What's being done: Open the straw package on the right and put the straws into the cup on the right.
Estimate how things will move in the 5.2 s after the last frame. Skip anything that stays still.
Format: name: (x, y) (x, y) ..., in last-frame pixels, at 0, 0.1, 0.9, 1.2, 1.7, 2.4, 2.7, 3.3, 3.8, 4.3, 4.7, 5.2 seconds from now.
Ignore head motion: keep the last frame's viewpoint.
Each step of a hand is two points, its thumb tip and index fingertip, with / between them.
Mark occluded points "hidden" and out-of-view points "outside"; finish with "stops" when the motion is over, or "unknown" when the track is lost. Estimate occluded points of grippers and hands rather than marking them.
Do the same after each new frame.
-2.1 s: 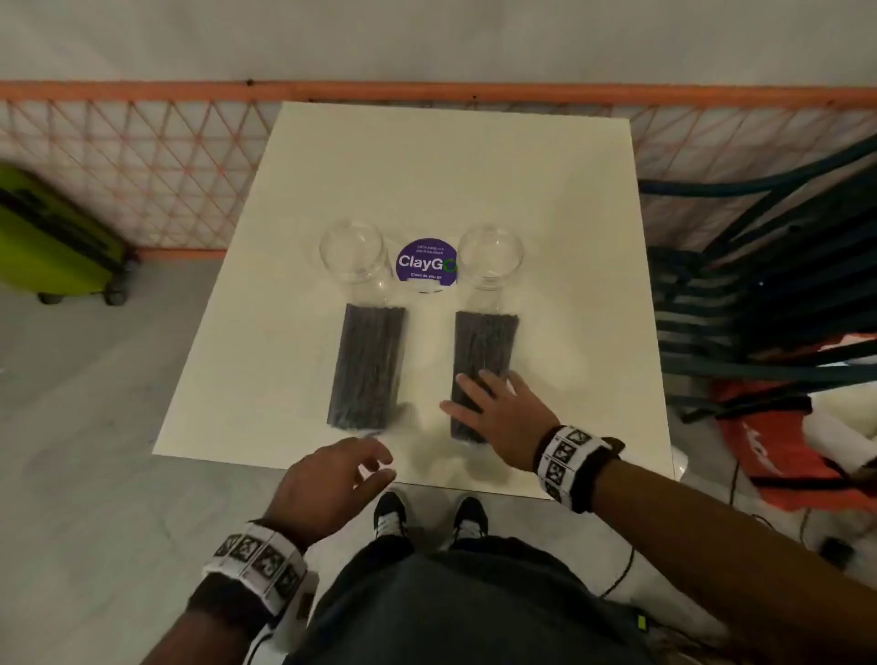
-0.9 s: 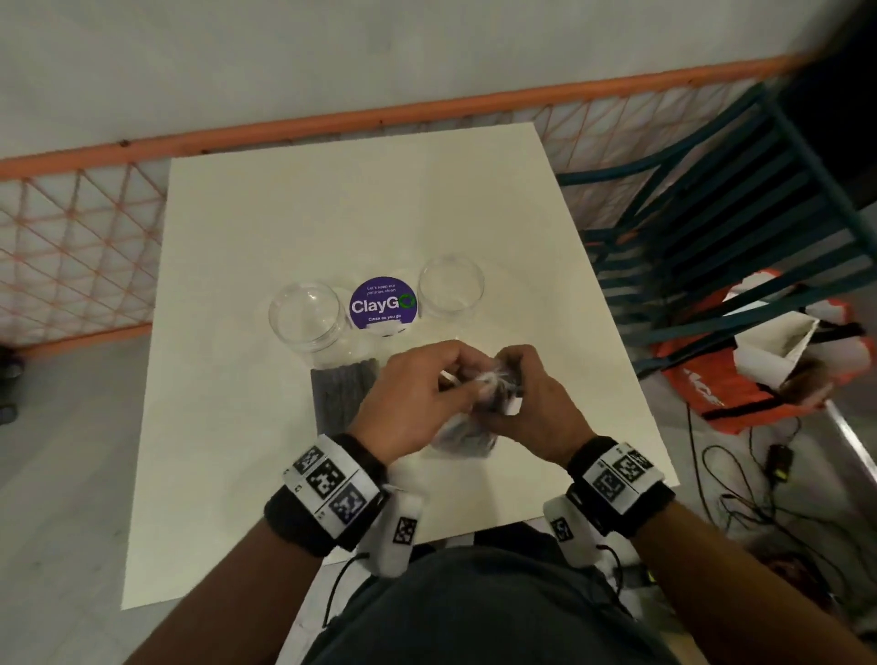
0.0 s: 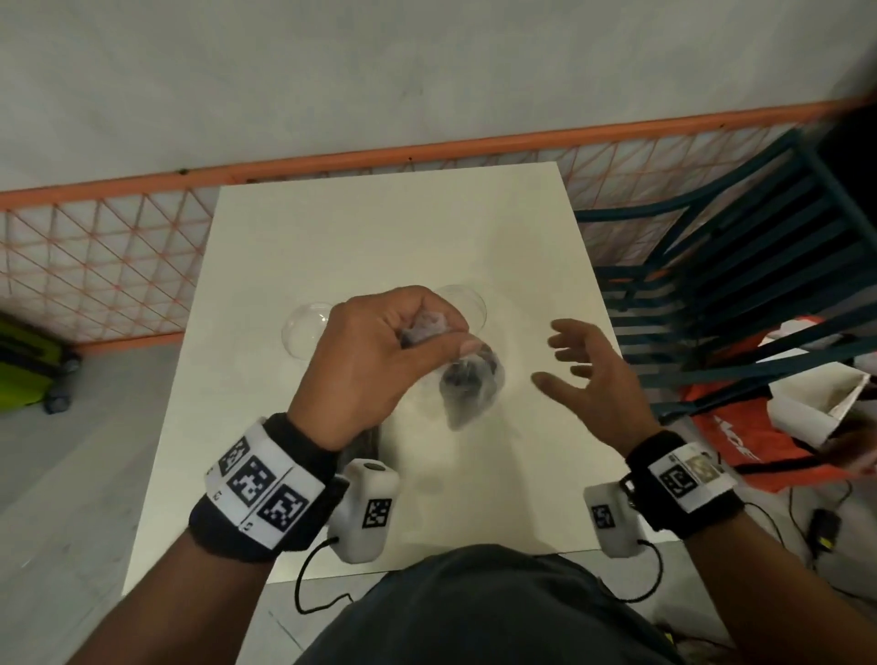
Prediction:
bundle of thin black straws: (469, 380) (472, 382) (477, 404) (485, 402) (471, 421) (485, 418) (474, 418) (467, 431) (456, 427) (462, 416) (454, 414) (471, 412)
clear plastic straw bag: (466, 370) (469, 374) (473, 388) (482, 383) (474, 402) (490, 384) (484, 385) (471, 405) (456, 405) (460, 408) (455, 427) (473, 425)
left hand: (474, 342)/(461, 334) (465, 336)/(460, 325) (475, 344)/(466, 329) (462, 335)/(487, 335) (489, 344)/(478, 373) (449, 337)/(459, 345) (461, 349)/(467, 367) (452, 368)/(451, 379) (429, 369)/(445, 366) (474, 442)/(459, 395) (467, 447)/(452, 409) (474, 455)/(426, 367)
right hand: (534, 377)/(552, 328) (538, 387)/(542, 346) (506, 406)/(490, 355) (490, 410)/(481, 378) (465, 380)/(488, 365) (522, 368)/(515, 370) (526, 355)/(521, 355) (493, 357)/(487, 356) (480, 423)/(467, 374) (443, 454)/(441, 396) (447, 451)/(452, 395) (490, 434)/(489, 383)

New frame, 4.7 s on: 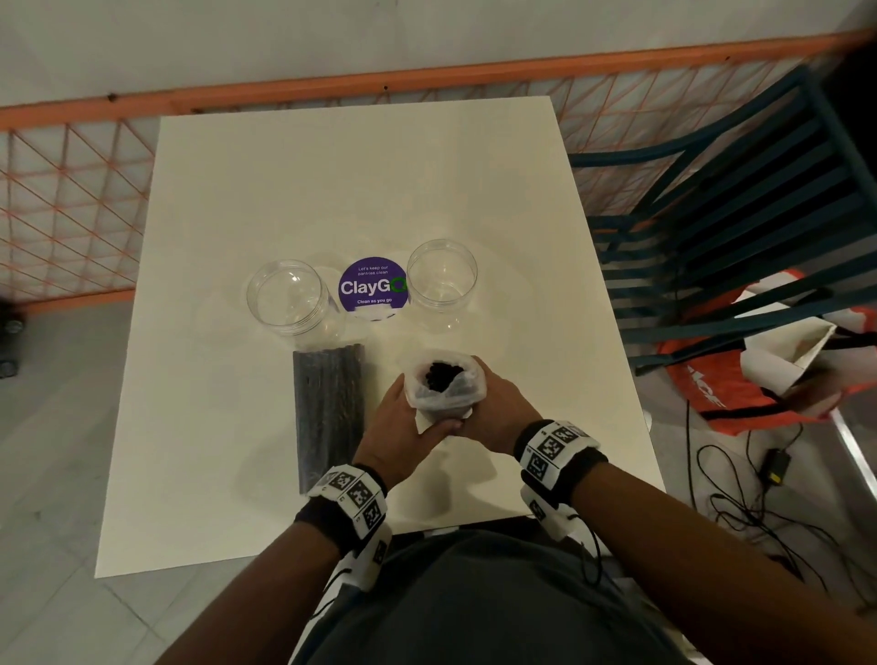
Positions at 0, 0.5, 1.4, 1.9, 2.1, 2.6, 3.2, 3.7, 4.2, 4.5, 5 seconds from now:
bundle of thin black straws: (443, 380) (461, 379) (446, 368) (449, 366) (454, 368) (451, 371) (434, 318) (433, 319) (484, 174) (462, 216) (450, 262)
clear plastic straw bag: (444, 394) (462, 391) (449, 385) (452, 385) (453, 393) (452, 380) (432, 317) (417, 354) (494, 135) (469, 179) (569, 66)
left hand: (459, 418)/(441, 376) (468, 429)/(414, 336) (449, 402)/(414, 331) (447, 384)/(419, 330) (452, 389)/(433, 335) (462, 369)/(446, 343) (463, 366)/(454, 327) (451, 315)/(456, 302) (363, 186)/(395, 215) (376, 311)/(379, 316) (368, 366)/(370, 365)
right hand: (437, 421)/(441, 361) (484, 405)/(482, 350) (443, 404)/(450, 350) (469, 376)/(456, 352) (464, 389)/(458, 380) (437, 406)/(448, 346) (436, 328)/(443, 289) (418, 305)/(384, 285) (440, 194)/(453, 177) (413, 221)/(440, 218) (496, 123)/(522, 100)

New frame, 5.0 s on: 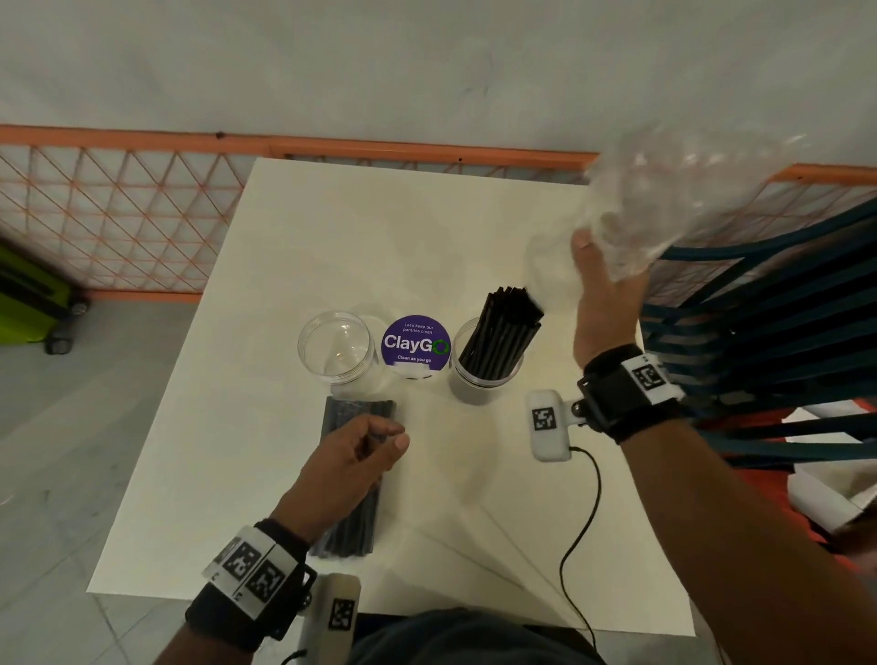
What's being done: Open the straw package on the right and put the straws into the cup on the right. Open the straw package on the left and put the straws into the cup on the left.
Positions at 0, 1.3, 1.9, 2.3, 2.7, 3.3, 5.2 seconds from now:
clear plastic straw bag: (655, 199) (471, 465) stops
bundle of thick black straws: (356, 477) (333, 489) (297, 498) (289, 475) (298, 465) (176, 508) (327, 463)
clear plastic straw bag: (356, 477) (333, 489) (297, 498) (289, 475) (292, 466) (173, 498) (319, 482)
left hand: (402, 437)/(403, 434) (354, 489)/(317, 468) (302, 460)/(307, 434) (334, 499)/(322, 419) (309, 466)/(331, 436) (272, 410)/(273, 408) (333, 472)/(305, 421)
right hand: (573, 233)/(601, 215) (377, 522)/(398, 484) (357, 476)/(377, 450) (351, 457)/(363, 432) (331, 475)/(363, 419) (383, 416)/(389, 383) (346, 489)/(358, 443)

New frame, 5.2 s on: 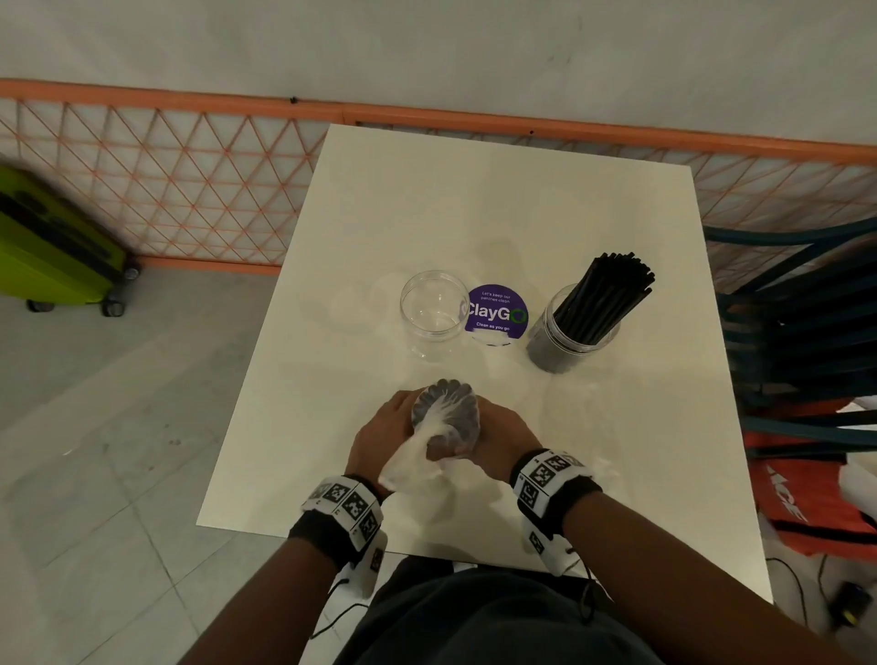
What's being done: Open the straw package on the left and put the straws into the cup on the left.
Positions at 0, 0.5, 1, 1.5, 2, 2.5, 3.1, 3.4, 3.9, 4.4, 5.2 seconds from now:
bundle of thick black straws: (445, 411) (454, 402) (458, 416) (458, 411) (460, 384) (463, 360) (430, 336) (420, 333) (465, 230) (450, 244) (438, 292)
clear plastic straw bag: (438, 428) (448, 406) (457, 420) (450, 434) (454, 409) (458, 374) (425, 346) (400, 360) (474, 196) (460, 191) (457, 187)
left hand: (430, 425)/(403, 376) (460, 445)/(445, 416) (468, 446)/(452, 398) (455, 442)/(440, 396) (466, 443)/(436, 407) (471, 440)/(446, 388) (430, 395)/(441, 363) (426, 315)/(430, 330) (403, 138)/(453, 187) (417, 195)/(430, 209) (432, 239)/(433, 220)
right hand: (444, 442)/(450, 401) (449, 455)/(456, 383) (462, 442)/(469, 430) (445, 455)/(457, 405) (416, 425)/(442, 381) (441, 345)/(439, 318) (465, 336)/(411, 287) (412, 335)/(387, 302) (433, 248)/(453, 211) (411, 251)/(437, 224) (443, 254)/(479, 215)

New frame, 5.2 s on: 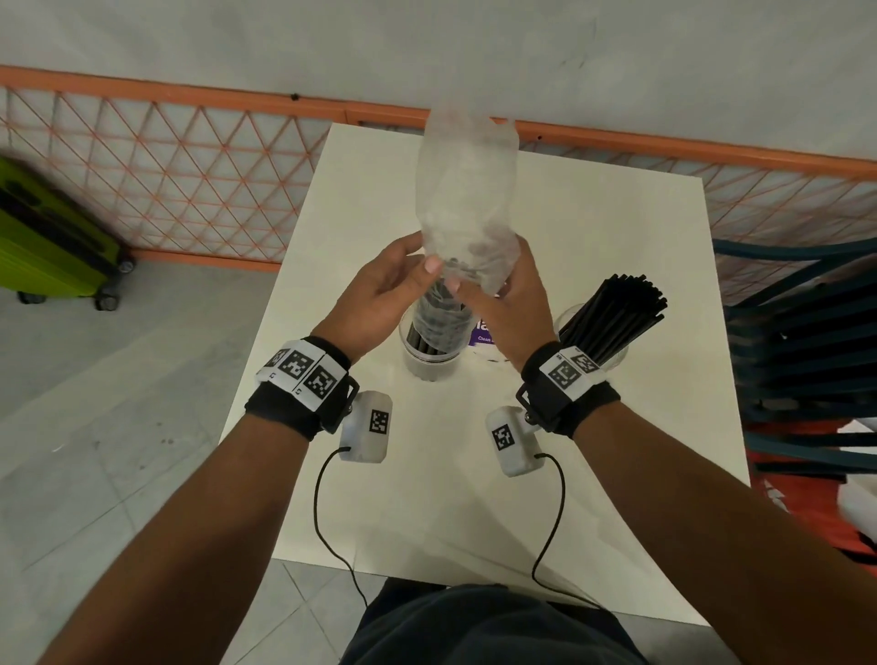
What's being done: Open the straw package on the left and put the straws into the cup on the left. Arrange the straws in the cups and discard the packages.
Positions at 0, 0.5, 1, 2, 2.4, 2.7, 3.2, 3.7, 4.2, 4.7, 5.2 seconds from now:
bundle of thin black straws: (610, 325) (610, 325) (610, 325) (610, 325) (610, 325) (610, 325) (610, 325) (656, 299) (621, 307) (600, 325) (600, 325)
bundle of thick black straws: (441, 315) (441, 315) (441, 315) (449, 291) (454, 294) (448, 290) (450, 304) stops
clear plastic straw bag: (466, 213) (576, 212) (526, 348) (576, 498) stops
left hand: (436, 262)/(437, 238) (522, 312)/(465, 198) (539, 500)/(522, 431) (480, 326)/(450, 281) (473, 322)/(455, 277) (466, 330)/(444, 274) (529, 311)/(458, 245) (652, 342)/(604, 279) (625, 334)/(604, 299) (666, 348)/(592, 264) (575, 503)/(550, 430)
right hand: (448, 276)/(486, 233) (605, 202)/(597, 187) (539, 424)/(536, 412) (422, 288)/(443, 230) (434, 296)/(449, 264) (422, 295)/(446, 247) (643, 248)/(641, 228) (629, 297)/(643, 261) (603, 304)/(622, 267) (695, 290)/(714, 259) (613, 482)/(626, 434)

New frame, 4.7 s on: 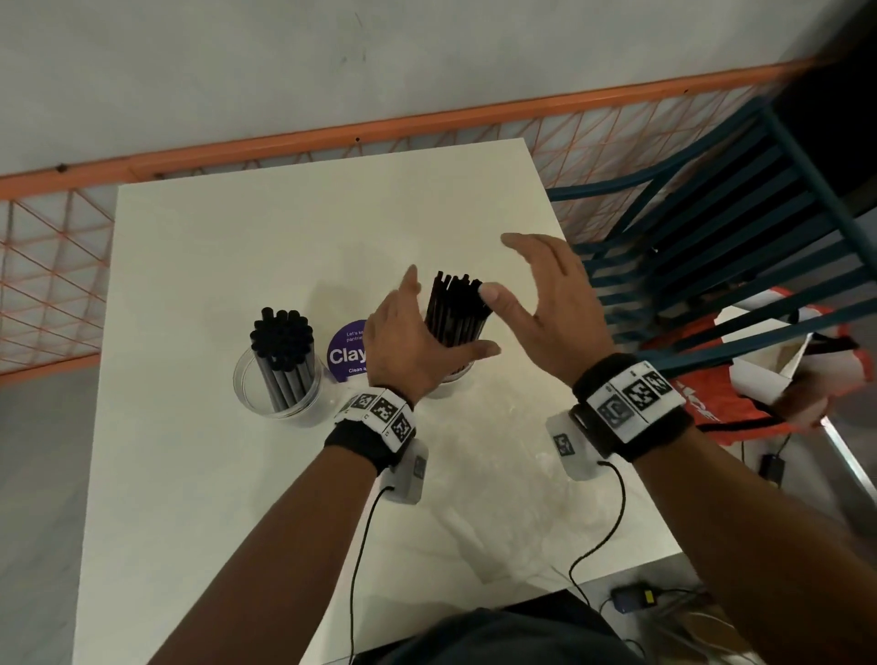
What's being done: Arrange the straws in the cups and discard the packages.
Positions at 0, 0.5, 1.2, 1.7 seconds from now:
clear plastic straw bag: (528, 473) (528, 473) (483, 596) (606, 588)
clear plastic straw bag: (486, 500) (486, 500) (475, 584) (579, 578)
left hand: (496, 340)/(413, 271) (476, 515)/(440, 443) (469, 506)/(457, 498) (601, 584)/(590, 478)
right hand: (490, 282)/(507, 240) (511, 473)/(514, 417) (472, 564)/(460, 499) (599, 496)/(625, 482)

